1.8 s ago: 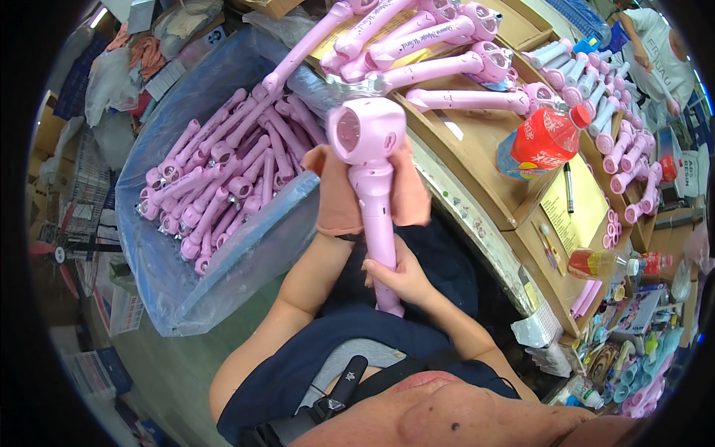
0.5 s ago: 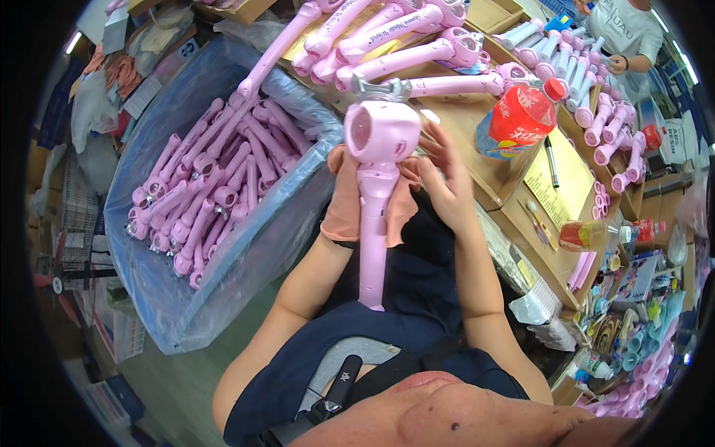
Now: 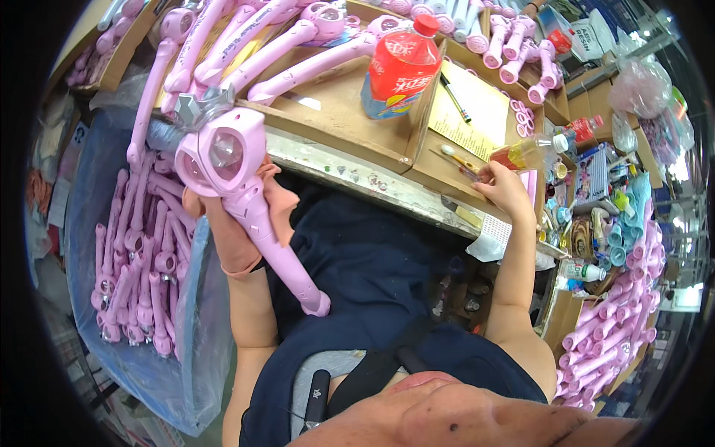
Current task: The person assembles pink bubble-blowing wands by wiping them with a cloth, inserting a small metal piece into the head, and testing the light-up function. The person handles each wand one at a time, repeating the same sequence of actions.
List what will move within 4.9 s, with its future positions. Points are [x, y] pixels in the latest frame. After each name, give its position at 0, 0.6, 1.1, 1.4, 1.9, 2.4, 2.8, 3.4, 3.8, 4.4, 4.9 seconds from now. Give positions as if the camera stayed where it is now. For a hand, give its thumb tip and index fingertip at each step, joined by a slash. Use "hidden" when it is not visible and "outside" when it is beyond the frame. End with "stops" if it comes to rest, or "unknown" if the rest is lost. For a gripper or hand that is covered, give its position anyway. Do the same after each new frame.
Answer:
pink bubble wand with silver crown: [248, 207] [236, 217] [256, 213] [259, 212] [248, 219] [279, 226] [298, 229] [234, 223] [237, 228] [258, 228] [273, 213]
salmon-orange wiping cloth: [237, 229] [239, 225] [242, 228] [243, 229] [241, 233] [254, 237] [250, 245] [232, 234] [235, 238] [243, 243] [252, 243]
thin red-handled screwdriver: [459, 165] [472, 166] [335, 198] [337, 198] [335, 191] [344, 204] [353, 248] [315, 211] [317, 211] [329, 219] [396, 195]
left hand: [197, 174]/[250, 154] [208, 170]/[264, 142] [213, 177]/[265, 147] [222, 179]/[265, 148] [245, 172]/[294, 190] [294, 211]/[294, 199] [297, 223]/[299, 200] [216, 173]/[263, 170] [260, 181]/[281, 191] [281, 202]/[279, 180] [286, 211]/[281, 188]
right hand: [475, 186]/[483, 180] [475, 172]/[479, 162] [360, 205]/[353, 190] [364, 205]/[359, 191] [351, 200]/[348, 184] [352, 198]/[351, 216] [347, 230]/[348, 248] [333, 217]/[331, 205] [335, 215]/[331, 200] [345, 218]/[340, 221] [415, 199]/[413, 195]

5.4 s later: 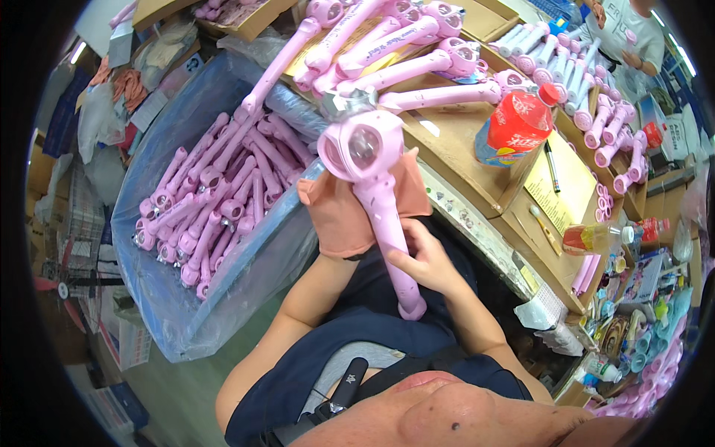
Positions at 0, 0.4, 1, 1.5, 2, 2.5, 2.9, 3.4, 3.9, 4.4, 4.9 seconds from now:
pink bubble wand with silver crown: [378, 201] [411, 202] [386, 193] [379, 206] [384, 198] [453, 83] [444, 83] [457, 82] stops
pink bubble wand with silver crown: hidden hidden hidden hidden hidden hidden [279, 159] [279, 159] [272, 161] [244, 212] [282, 175]
salmon-orange wiping cloth: [346, 210] [360, 212] [348, 203] [333, 196] [327, 190] [318, 243] [190, 238] [183, 254] [179, 256] [219, 219] [302, 225]
left hand: [369, 171]/[366, 158] [369, 175]/[395, 173] [345, 146]/[393, 140] [365, 184]/[354, 167] [382, 185]/[371, 165] [335, 228]/[337, 227] [208, 229]/[207, 227] [195, 240]/[192, 238] [194, 239]/[191, 238] [202, 188]/[213, 177] [327, 196]/[320, 199]
right hand: [393, 247]/[395, 228] [407, 212]/[392, 219] [373, 238]/[390, 211] [373, 246]/[394, 209] [376, 238]/[394, 205] [456, 60]/[450, 67] [440, 77]/[452, 70] [281, 187]/[269, 185] [262, 171]/[271, 164] [326, 248]/[298, 232] [345, 266]/[351, 234]

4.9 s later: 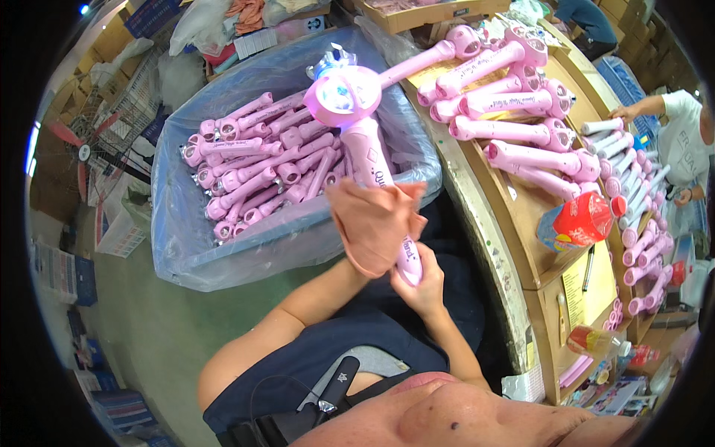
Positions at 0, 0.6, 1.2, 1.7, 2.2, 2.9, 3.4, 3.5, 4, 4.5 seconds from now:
pink bubble wand with silver crown: [372, 168] [392, 172] [453, 204] [488, 196] [490, 196] [492, 202] [507, 205] [510, 204] [420, 256] [418, 258]
salmon-orange wiping cloth: [374, 221] [384, 256] [398, 269] [395, 288] [387, 277] [387, 273] [403, 296] [407, 294] [364, 212] [369, 232]
left hand: [410, 208]/[402, 207] [413, 230]/[415, 221] [433, 278]/[443, 247] [422, 266]/[417, 248] [420, 275]/[418, 259] [439, 275]/[429, 252] [444, 272]/[441, 272] [448, 283]/[441, 278] [385, 166]/[419, 171] [385, 183]/[402, 180]
right hand: [389, 275]/[408, 249] [393, 285]/[404, 254] [479, 190]/[465, 168] [530, 146]/[493, 141] [538, 180]/[502, 150] [483, 186]/[486, 174] [529, 203]/[521, 162] [532, 208]/[527, 169] [406, 280]/[417, 258] [410, 281]/[428, 259]

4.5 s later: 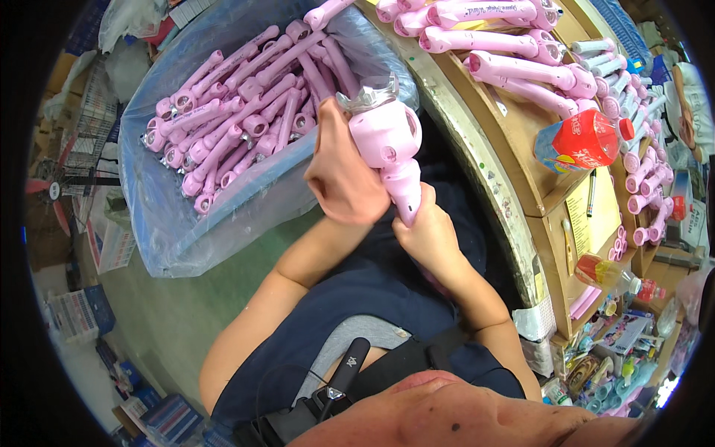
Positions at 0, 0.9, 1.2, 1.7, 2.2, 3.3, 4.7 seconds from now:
pink bubble wand with silver crown: [404, 192] [411, 199] [410, 197] [407, 197] [438, 195] [464, 189] [482, 218]
salmon-orange wiping cloth: [342, 173] [354, 161] [348, 169] [348, 177] [419, 193] [449, 186] [441, 206]
left hand: [350, 113]/[370, 106] [390, 111]/[434, 128] [400, 140]/[410, 116] [374, 133]/[374, 115] [475, 196]/[468, 142] [469, 108]/[498, 113] [457, 132]/[496, 149]
right hand: [400, 218]/[416, 191] [394, 239]/[399, 215] [393, 230]/[399, 207] [393, 230]/[396, 207] [415, 219]/[409, 206] [531, 330]/[537, 329] [511, 177]/[508, 174]

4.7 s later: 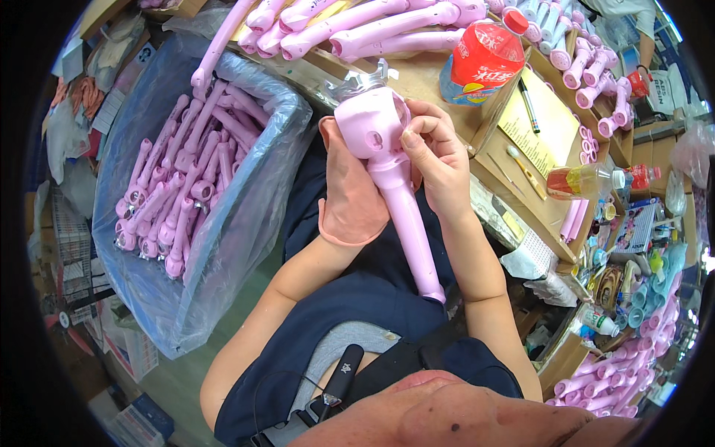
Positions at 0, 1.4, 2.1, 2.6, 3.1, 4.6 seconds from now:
pink bubble wand with silver crown: [395, 188] [645, 397] outside hidden hidden hidden
pink bubble wand with silver crown: hidden hidden hidden hidden [219, 132] [266, 107]
salmon-orange wiping cloth: [350, 196] [399, 170] [399, 145] [219, 136] [164, 249] [169, 239]
left hand: [328, 121]/[384, 115] [443, 139]/[449, 128] [413, 101]/[444, 114] [178, 112]/[212, 89] [171, 216]/[165, 211] [189, 228]/[175, 211]
right hand: [404, 135]/[404, 134] [640, 382]/[640, 384] outside [586, 387]/[599, 393] [343, 125]/[356, 119] [285, 122]/[270, 120]

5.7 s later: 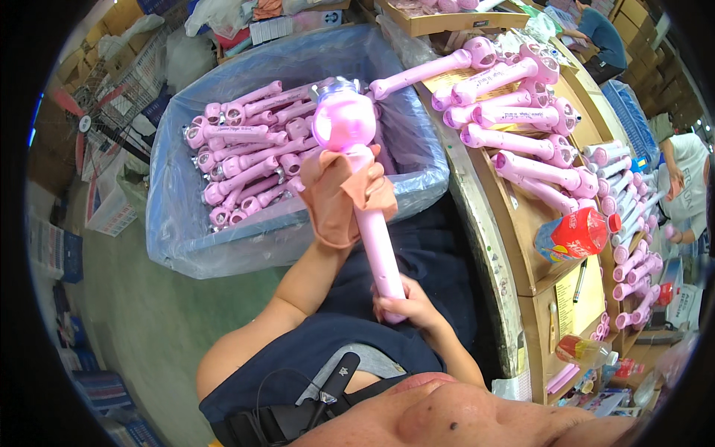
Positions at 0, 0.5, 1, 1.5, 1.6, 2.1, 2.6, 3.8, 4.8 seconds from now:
pink bubble wand with silver crown: [363, 201] [384, 184] [407, 197] [476, 216] [476, 216] [474, 205] [482, 215] [481, 240] [413, 260]
salmon-orange wiping cloth: [341, 197] [376, 248] [385, 256] [383, 291] [380, 295] [388, 286] [387, 290] [386, 252] [363, 223]
left hand: [337, 152]/[374, 155] [412, 210]/[414, 217] [404, 227]/[426, 225] [418, 301]/[417, 300] [409, 310]/[409, 308] [426, 289]/[424, 291] [427, 290]/[426, 295] [416, 270]/[428, 236] [386, 178]/[422, 195]
right hand: [385, 297]/[378, 285] [387, 279]/[405, 266] [394, 285]/[403, 269] [525, 182]/[506, 163] [535, 186]/[498, 160] [514, 190]/[477, 175] [524, 207]/[481, 189] [469, 227]/[476, 209] [406, 277]/[429, 238]

